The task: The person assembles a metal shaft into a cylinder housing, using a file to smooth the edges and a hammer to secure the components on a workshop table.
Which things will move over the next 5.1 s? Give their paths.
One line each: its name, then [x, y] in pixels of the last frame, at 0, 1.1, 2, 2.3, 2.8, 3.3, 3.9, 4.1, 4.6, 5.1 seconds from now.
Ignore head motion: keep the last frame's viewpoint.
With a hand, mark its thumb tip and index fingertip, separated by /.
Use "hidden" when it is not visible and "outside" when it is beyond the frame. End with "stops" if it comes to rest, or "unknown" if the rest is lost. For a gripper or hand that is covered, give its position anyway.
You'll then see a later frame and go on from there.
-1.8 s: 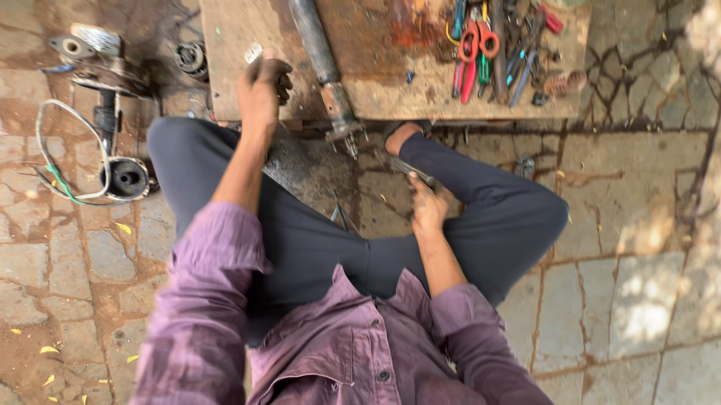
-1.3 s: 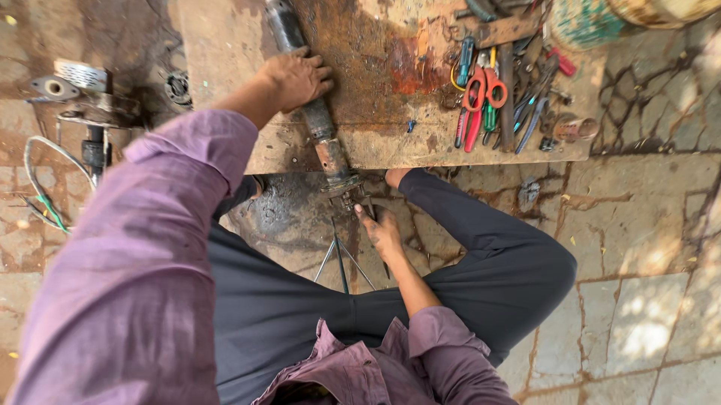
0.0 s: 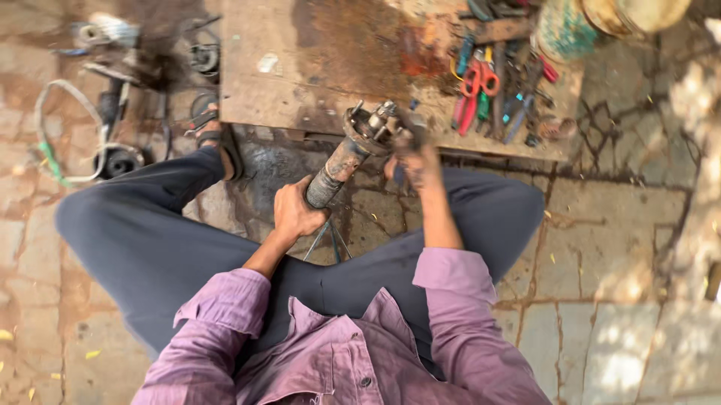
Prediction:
grey metal rotor shaft with flange: [314, 199] [278, 215] [305, 233] [318, 231] [310, 218] [309, 223] stops
flat metal file: [408, 146] [318, 170] [390, 143] [426, 72] stops
hammer with wooden handle: [499, 70] [499, 70] [499, 70] [499, 70] [504, 69] [463, 77] [310, 131] [300, 128] [326, 140] [332, 139]
left hand: [325, 209]/[319, 190] [294, 228]/[282, 218] [322, 222]/[311, 227] [333, 227]/[315, 228] [327, 218]/[306, 218] [324, 225]/[307, 219] [334, 222]/[308, 219] stops
right hand: [403, 140]/[402, 119] [295, 168]/[307, 182] [382, 128]/[393, 125] [439, 88]/[453, 87] [505, 70]/[523, 74] [474, 71]/[474, 89] [352, 128]/[356, 148] [341, 132]/[350, 141] [349, 140]/[366, 148] [351, 133]/[358, 134]

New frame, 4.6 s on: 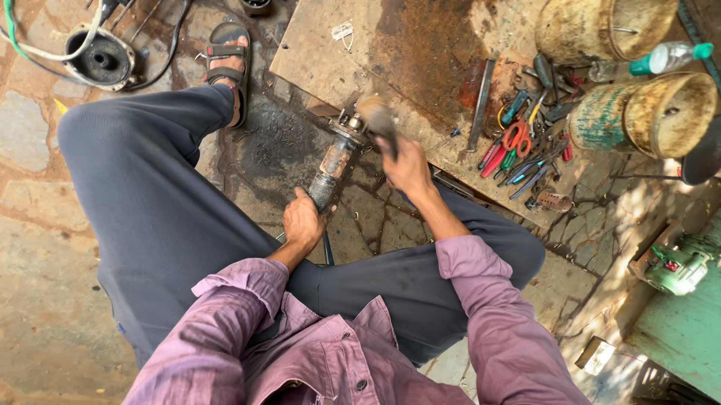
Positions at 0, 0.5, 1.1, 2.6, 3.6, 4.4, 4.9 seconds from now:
hammer with wooden handle: [386, 142] [397, 145] [391, 147] [395, 150] [406, 133] [464, 162] [464, 162]
left hand: [335, 209]/[302, 198] [333, 210]/[299, 198] [332, 208]/[299, 196] [311, 214]/[311, 215] [311, 203]/[304, 206] [318, 204]/[300, 195] [311, 223]/[300, 215]
right hand: [381, 137]/[390, 150] [391, 133]/[392, 134] [379, 137]/[390, 150] [383, 142]/[387, 153] [393, 123]/[394, 139] [369, 158]/[375, 167] [301, 181]/[300, 181]

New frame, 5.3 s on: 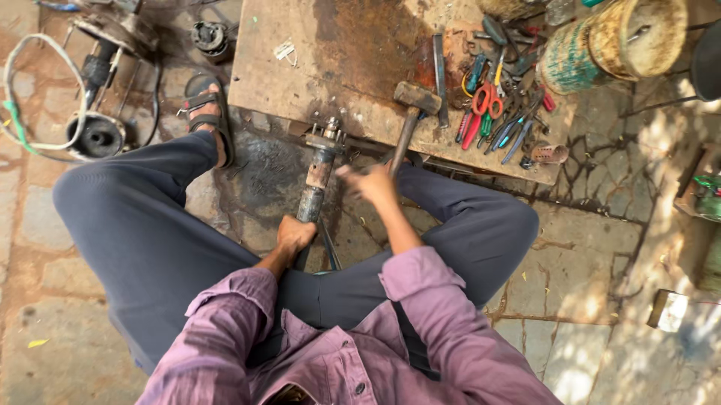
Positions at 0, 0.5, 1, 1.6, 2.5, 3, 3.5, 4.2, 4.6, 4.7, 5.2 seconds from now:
grey metal rotor shaft with flange: [304, 225] [310, 224] [309, 223] [309, 223] [310, 225] [305, 229] [302, 227] [319, 126] [320, 39] [322, 31] [346, 16]
hammer with wooden handle: [408, 128] [396, 127] [348, 137] [355, 158] [364, 152] [370, 149] [382, 142] [469, 136] [467, 133] [457, 138] [466, 117]
left hand: [310, 227]/[301, 229] [318, 224]/[306, 226] [322, 222]/[306, 225] [327, 217]/[307, 224] [326, 220]/[306, 226] [324, 224]/[303, 229] [315, 226]/[299, 223] [322, 142]/[316, 119] [327, 61]/[335, 51] [326, 55]/[337, 46] [355, 62]/[375, 20]
right hand: [341, 174]/[358, 181] [397, 138]/[395, 150] [377, 157]/[369, 158] [360, 163]/[364, 167] [363, 159]/[376, 161] [368, 158]/[372, 164] [380, 147]/[380, 164] [466, 143]/[439, 153] [455, 159]/[429, 167] [447, 167]/[423, 173] [430, 139]/[416, 157]

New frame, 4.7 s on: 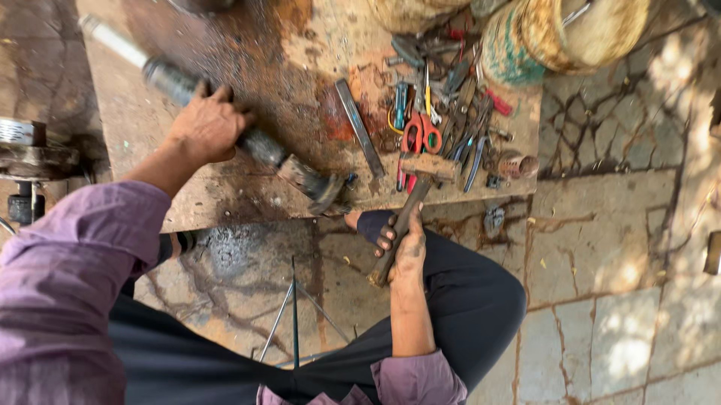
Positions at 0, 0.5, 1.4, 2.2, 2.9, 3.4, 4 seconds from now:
flat metal file: [359, 127] [359, 127] [350, 107] [373, 228] [185, 290] [235, 279] [284, 175]
hammer with wooden handle: [408, 210] [404, 198] [380, 135] stops
left hand: [237, 140]/[250, 120] [241, 187]/[243, 134] [258, 208]/[250, 187] [286, 264]/[266, 226] [151, 274]/[187, 265] [211, 254]/[236, 254] [275, 160]/[289, 172]
right hand: [421, 212]/[395, 225] [386, 199]/[378, 217] [370, 142]/[382, 134] [378, 227]/[388, 220] [361, 212]/[364, 206] [357, 225]/[364, 215] [310, 210]/[343, 199]

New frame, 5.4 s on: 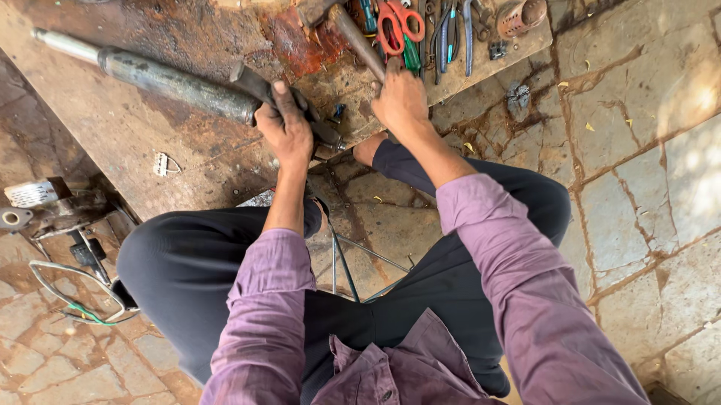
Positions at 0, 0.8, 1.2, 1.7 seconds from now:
flat metal file: [286, 107] [307, 125] [289, 125] [292, 129]
hammer with wooden handle: [363, 47] [254, 69] [221, 14] [221, 22]
left hand: [276, 91]/[299, 106] [314, 112]/[324, 131] [298, 110]/[306, 132] [298, 111]/[309, 137]
right hand: [377, 84]/[396, 67] [317, 94]/[323, 48] [334, 131]/[332, 119] [365, 171]/[370, 171]

